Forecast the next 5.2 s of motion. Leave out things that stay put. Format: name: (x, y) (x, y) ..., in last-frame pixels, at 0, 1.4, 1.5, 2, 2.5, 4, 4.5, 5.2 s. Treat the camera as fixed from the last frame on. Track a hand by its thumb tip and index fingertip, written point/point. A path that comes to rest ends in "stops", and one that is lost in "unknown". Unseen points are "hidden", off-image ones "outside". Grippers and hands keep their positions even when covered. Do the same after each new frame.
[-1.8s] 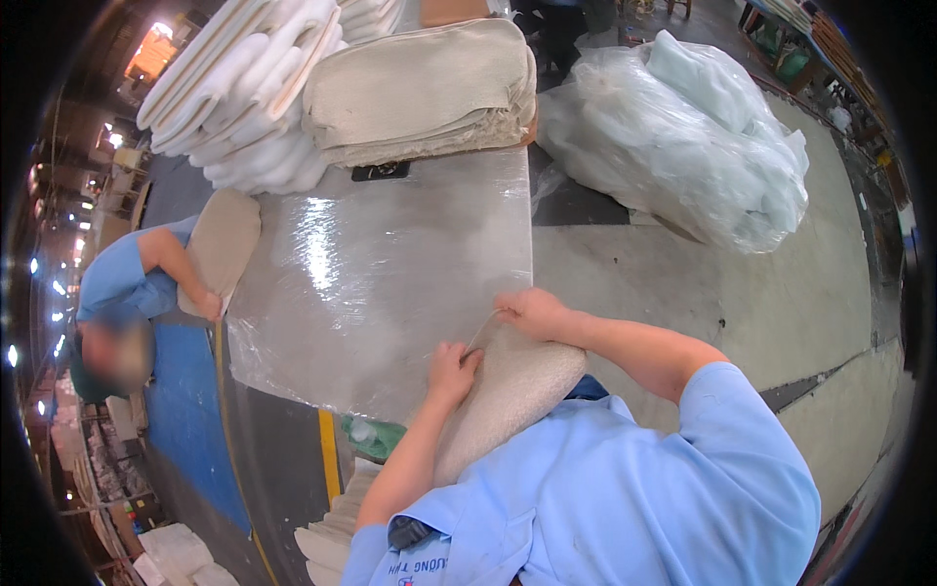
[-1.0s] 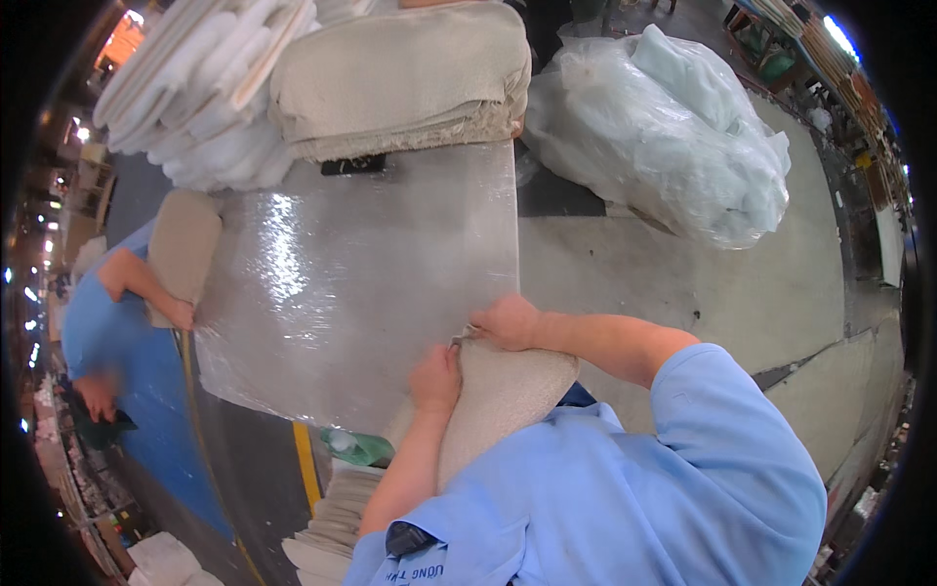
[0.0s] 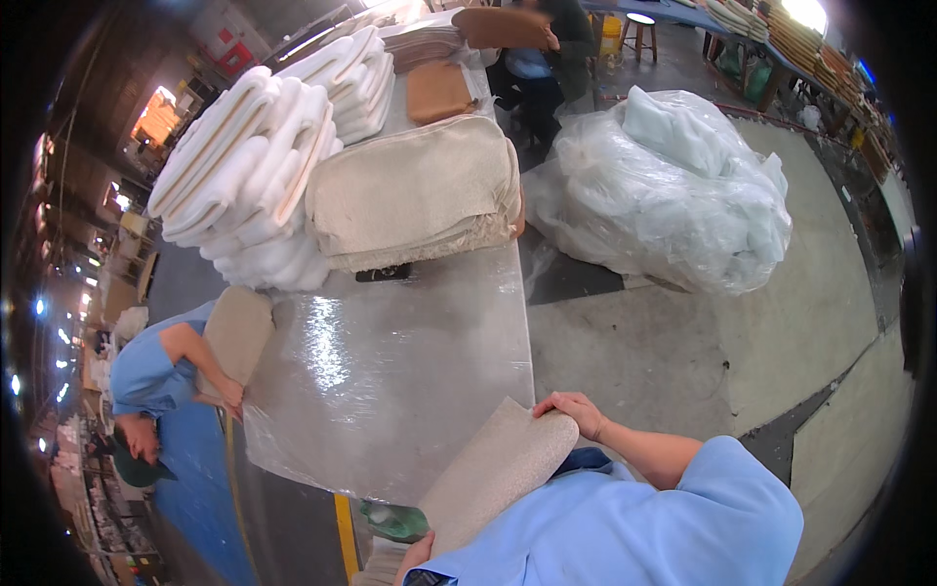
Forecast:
padded chair panel with beige fabric cover: (495, 472) (488, 464) (489, 462) (517, 462) (521, 474) (538, 480) (537, 474) (537, 469)
left hand: (437, 527)/(432, 535) (414, 491)/(415, 496) (415, 497)/(405, 496) (546, 421)/(548, 413) (539, 419)/(545, 408) (580, 444)/(577, 426) (576, 435)/(570, 425) (579, 435)/(557, 433)
right hand: (550, 393)/(535, 413) (563, 403)/(548, 400) (567, 403)/(551, 401) (566, 407)/(542, 409) (566, 414)/(549, 414) (573, 426)/(553, 425) stops

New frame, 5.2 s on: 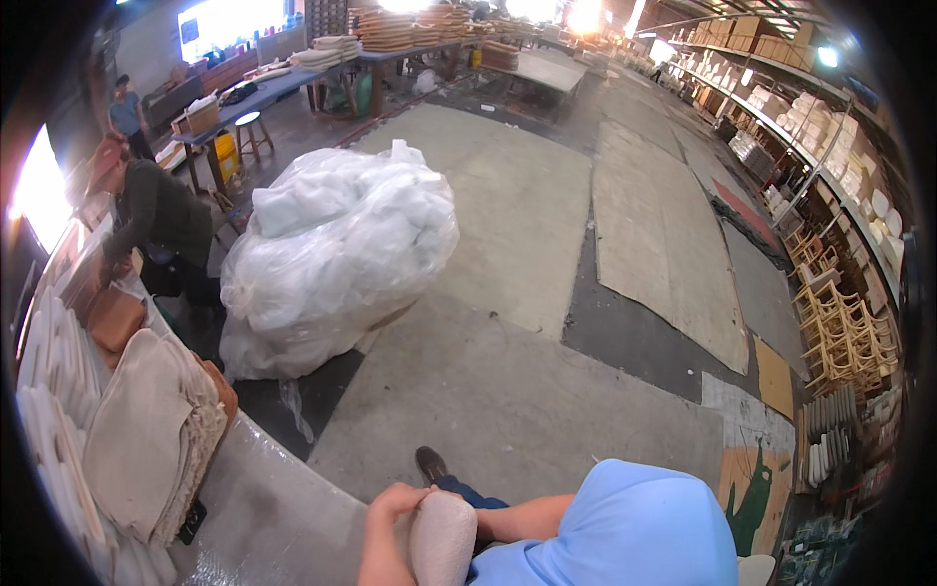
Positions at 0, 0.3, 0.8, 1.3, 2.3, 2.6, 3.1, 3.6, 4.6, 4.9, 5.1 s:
padded chair panel with beige fabric cover: (442, 539) (451, 543) (460, 545) (439, 568) (446, 561) (452, 548) (443, 552) outside (332, 555) (343, 559) (341, 571)
left hand: (436, 488)/(425, 502) (440, 493)/(426, 502) (427, 486)/(422, 494) (397, 574)/(375, 571) outside outside outside outside outside/(233, 585) outside/(275, 579) outside/(308, 567)
right hand: (428, 488)/(415, 506) (431, 485)/(419, 504) (431, 484)/(421, 506) (413, 489)/(420, 507) (428, 504)/(436, 509) (426, 507)/(436, 509) (420, 489)/(429, 492) (386, 512)/(383, 485) (390, 455)/(383, 473) (416, 510)/(397, 516) (409, 563)/(377, 553)

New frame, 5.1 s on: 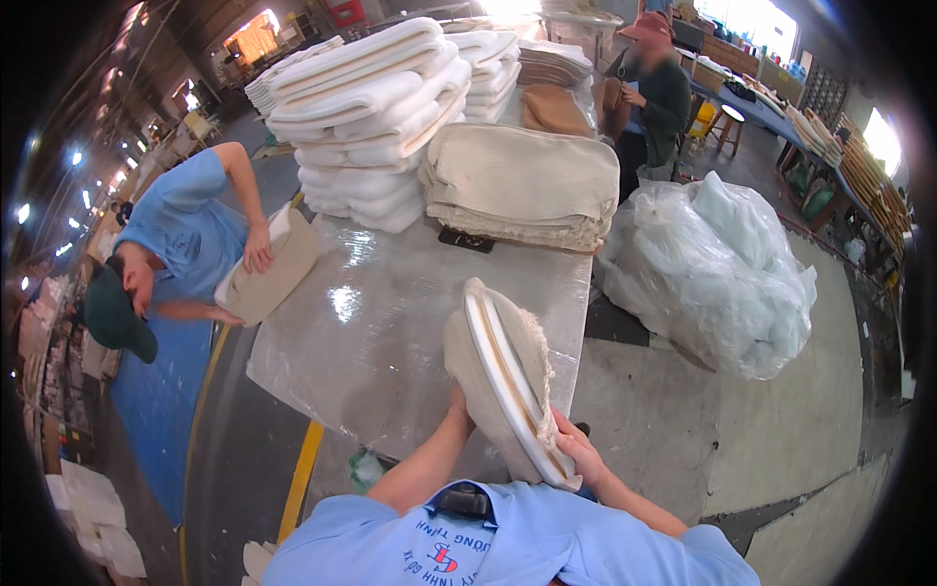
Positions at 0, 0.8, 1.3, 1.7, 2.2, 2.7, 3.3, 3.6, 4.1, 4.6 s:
padded chair panel with beige fabric cover: (508, 384) (505, 375) (509, 372) (508, 364) (514, 359) (520, 360) (521, 357) (507, 366) (499, 362) (465, 371)
left hand: (467, 356)/(485, 353) (497, 284)/(493, 263) (502, 274)/(505, 259) (496, 274)/(500, 266) (504, 279)/(509, 269) (505, 286)/(507, 278) (511, 279)/(514, 273) (489, 288)/(492, 281) (461, 290)/(465, 283) (351, 366)/(342, 351)
right hand: (554, 440)/(542, 411) (519, 269)/(510, 280) (506, 287)/(515, 304) (498, 295)/(513, 305) (525, 245)/(517, 256) (503, 260)/(499, 269) (497, 300)/(483, 302) (491, 366)/(476, 370) (512, 407)/(495, 409) (578, 344)/(550, 364)

